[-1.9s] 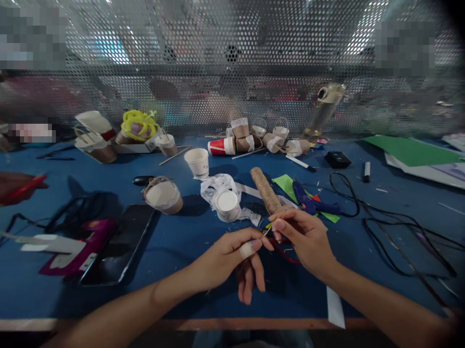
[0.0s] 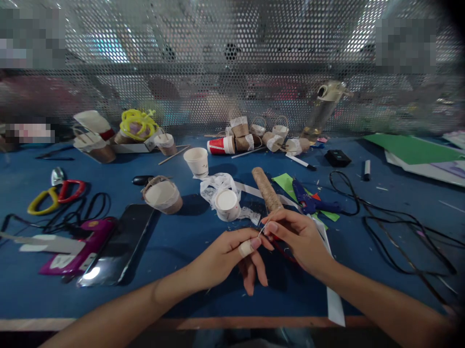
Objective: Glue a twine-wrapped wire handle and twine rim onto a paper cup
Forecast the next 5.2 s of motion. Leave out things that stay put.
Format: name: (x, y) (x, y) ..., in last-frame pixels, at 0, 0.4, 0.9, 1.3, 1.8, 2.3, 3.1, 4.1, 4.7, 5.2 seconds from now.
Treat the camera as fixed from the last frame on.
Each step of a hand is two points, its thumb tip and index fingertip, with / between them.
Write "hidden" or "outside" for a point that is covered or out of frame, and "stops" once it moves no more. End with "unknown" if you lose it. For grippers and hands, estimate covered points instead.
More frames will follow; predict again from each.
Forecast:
left hand: (262, 239)/(270, 254) (262, 238)/(270, 255) (255, 244)/(265, 240) (259, 244)/(272, 244) (267, 250)/(274, 248) (257, 232)/(271, 247) (253, 243)/(263, 232) (259, 246)/(264, 238) (262, 241)/(267, 256) (264, 246)/(269, 265)
right hand: (268, 225)/(269, 228) (267, 226)/(268, 229) (269, 226)/(273, 228) (270, 224)/(270, 225) (269, 225)/(275, 228) (270, 226)/(271, 227) (272, 220)/(276, 222) (268, 225)/(270, 229) (272, 226)/(270, 231) (270, 229)/(265, 233)

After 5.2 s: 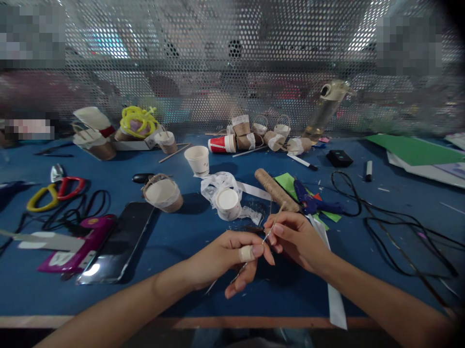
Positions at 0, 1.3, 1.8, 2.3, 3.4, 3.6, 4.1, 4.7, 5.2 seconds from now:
thin twine-wrapped wire: (262, 242) (266, 234) (263, 232) (263, 236) (269, 240) (269, 240) (264, 238) (263, 228) (264, 230)
left hand: (266, 246)/(270, 265) (267, 247)/(276, 259) (263, 243)/(278, 251) (266, 248)/(279, 261) (268, 255)/(273, 273) (269, 257)/(277, 278) (265, 252)/(272, 239) (260, 236)/(274, 243) (263, 246)/(268, 245)

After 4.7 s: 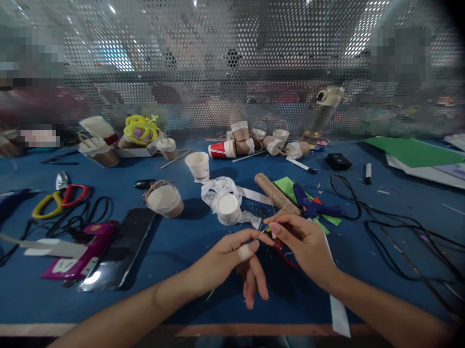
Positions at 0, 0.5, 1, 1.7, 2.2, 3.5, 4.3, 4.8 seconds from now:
left hand: (259, 240)/(274, 247) (263, 251)/(268, 250) (260, 241)/(271, 255) (257, 246)/(265, 237) (260, 240)/(267, 254) (261, 242)/(271, 261) (258, 239)/(268, 257) (261, 247)/(267, 255)
right hand: (271, 225)/(268, 229) (267, 227)/(270, 231) (270, 225)/(266, 226) (267, 228)/(271, 232) (266, 229)/(265, 234) (267, 233)/(270, 240) stops

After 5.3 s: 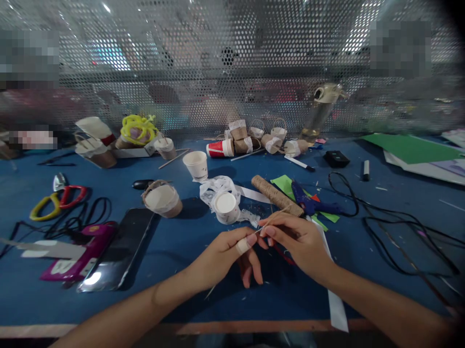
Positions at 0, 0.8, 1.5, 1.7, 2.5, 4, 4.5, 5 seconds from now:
left hand: (255, 236)/(263, 251) (255, 246)/(261, 250) (263, 246)/(271, 252) (254, 244)/(261, 244) (254, 233)/(262, 249) (256, 247)/(261, 243) (255, 232)/(263, 248) (259, 244)/(263, 250)

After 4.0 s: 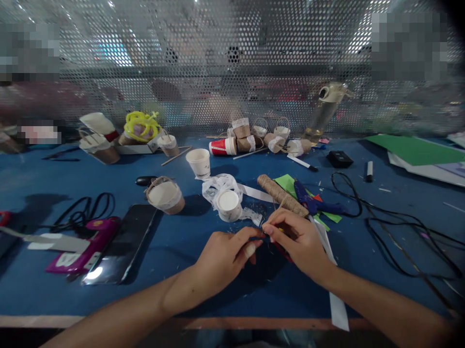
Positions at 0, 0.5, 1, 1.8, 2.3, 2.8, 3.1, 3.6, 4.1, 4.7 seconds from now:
left hand: (258, 245)/(263, 241) (258, 230)/(265, 246) (262, 242)/(266, 248) (262, 246)/(264, 247) (262, 238)/(263, 252) (265, 241)/(266, 262) (258, 243)/(265, 239) (263, 240)/(267, 258) (266, 248)/(268, 246) (262, 250)/(268, 262)

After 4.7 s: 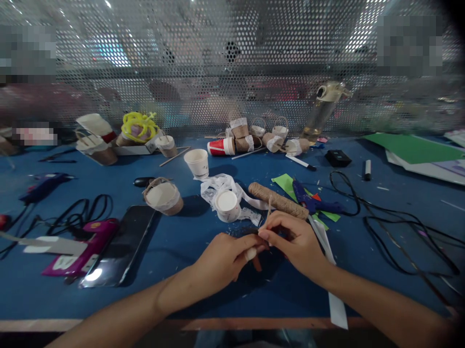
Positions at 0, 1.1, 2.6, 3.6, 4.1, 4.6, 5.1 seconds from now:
thin twine-wrapped wire: (264, 227) (261, 230) (261, 220) (260, 222) (264, 215) stops
left hand: (260, 250)/(266, 262) (261, 240)/(265, 249) (258, 238)/(265, 248) (258, 245)/(262, 249) (262, 239)/(266, 250) (265, 248)/(263, 239) (261, 239)/(267, 246)
right hand: (260, 233)/(266, 239) (261, 231)/(266, 238) (261, 228)/(262, 232) (260, 231)/(262, 234) (261, 229)/(260, 228) stops

